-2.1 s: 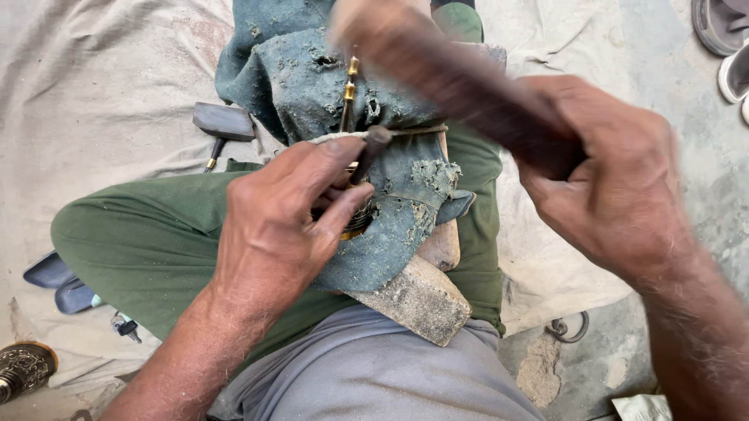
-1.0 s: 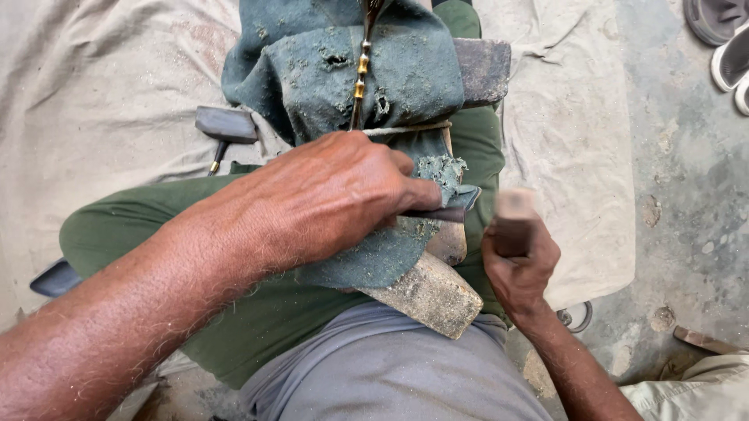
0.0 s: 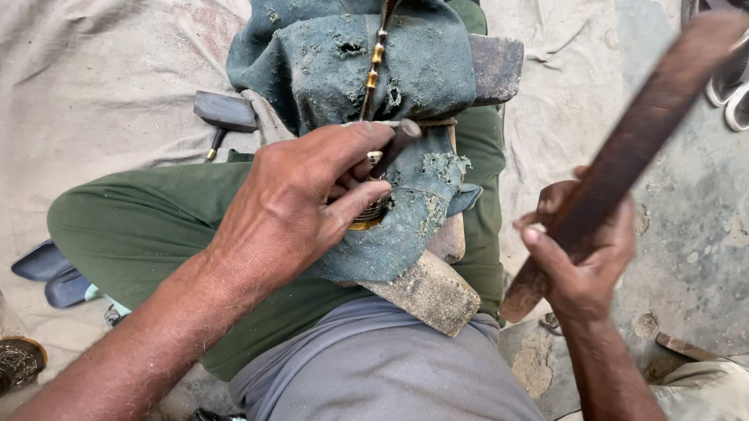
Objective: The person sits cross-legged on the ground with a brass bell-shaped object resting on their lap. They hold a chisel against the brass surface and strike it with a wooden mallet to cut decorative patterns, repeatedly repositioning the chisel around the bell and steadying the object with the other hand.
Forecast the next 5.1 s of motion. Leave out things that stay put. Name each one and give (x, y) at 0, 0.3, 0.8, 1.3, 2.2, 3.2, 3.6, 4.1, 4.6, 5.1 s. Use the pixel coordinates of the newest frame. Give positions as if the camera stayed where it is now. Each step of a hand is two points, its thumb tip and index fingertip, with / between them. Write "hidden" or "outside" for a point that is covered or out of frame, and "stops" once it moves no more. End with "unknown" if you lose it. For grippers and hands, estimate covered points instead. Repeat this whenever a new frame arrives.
dark wooden mallet stick: (620, 166) (593, 132) (509, 136) (643, 109) (526, 196) (512, 145) (512, 127) (400, 144) (415, 160) (513, 120)
steel chisel: (392, 150) (400, 156) (366, 166) (358, 162) (429, 177) (381, 159) (381, 158) (337, 192) (294, 170) (315, 179)
left hand: (385, 196)/(390, 134) (386, 196)/(395, 142) (373, 192)/(358, 154) (374, 187)/(352, 151) (402, 200)/(417, 161) (374, 193)/(376, 142) (376, 194)/(374, 142) (328, 205)/(324, 173) (297, 187)/(291, 151) (345, 200)/(320, 172)
right hand: (529, 230)/(570, 179) (538, 225)/(546, 179) (555, 181)/(553, 105) (552, 174)/(584, 111) (517, 232)/(533, 216) (549, 184)/(554, 116) (540, 189)/(547, 124) (413, 225)/(403, 175) (434, 228)/(429, 186) (469, 211)/(492, 146)

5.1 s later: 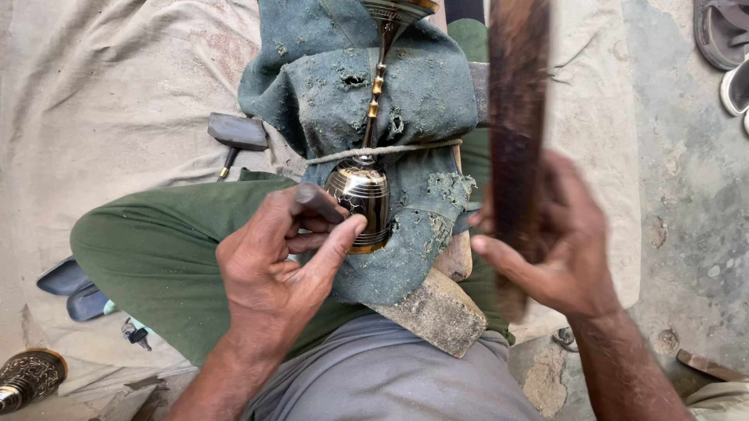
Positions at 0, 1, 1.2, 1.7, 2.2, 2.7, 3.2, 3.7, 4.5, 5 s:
dark wooden mallet stick: (516, 146) (413, 164) (450, 109) (516, 196) (515, 245) (506, 270) (515, 248) (585, 185) (527, 97) (563, 179)
steel chisel: (322, 205) (358, 195) (365, 193) (426, 195) (448, 201) (453, 236) (448, 216) (359, 176) (380, 172) (439, 186)
left hand: (351, 224)/(327, 198) (363, 211)/(332, 203) (378, 211)/(356, 187) (402, 225)/(413, 189) (420, 219)/(446, 193) (427, 213)/(445, 227) (408, 210)/(445, 204) (385, 201)/(369, 160) (388, 204)/(372, 164) (410, 212)/(421, 183)
right hand: (473, 234)/(496, 170) (540, 143)/(491, 87) (552, 147)/(535, 95) (541, 222)/(544, 196) (486, 285)/(496, 269) (491, 286)/(505, 269) (505, 270)/(522, 247) (530, 238)/(545, 214) (562, 164)/(559, 121) (529, 231)/(538, 210)

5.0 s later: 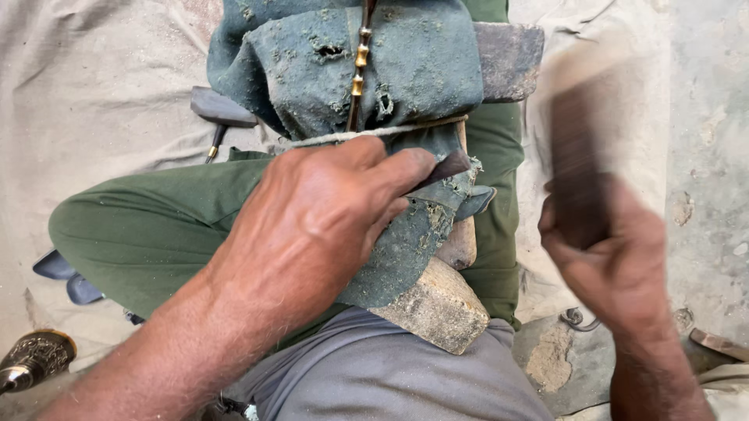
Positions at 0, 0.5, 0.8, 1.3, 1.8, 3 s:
dark wooden mallet stick: (583, 158) (515, 238) (575, 273) (521, 244) (579, 235) (512, 54)
steel chisel: (435, 173) (456, 220) (461, 210) (453, 194) (443, 191) (317, 146)
left hand: (402, 204)/(415, 169) (399, 215)/(431, 210) (417, 218)/(463, 206) (428, 181)/(448, 190) (395, 182)/(443, 180) (361, 171)/(319, 145)
right hand: (541, 216)/(552, 193) (504, 259)/(521, 242) (506, 262)/(528, 253) (491, 274)/(506, 260) (506, 260)/(525, 236) (587, 124)/(612, 59)

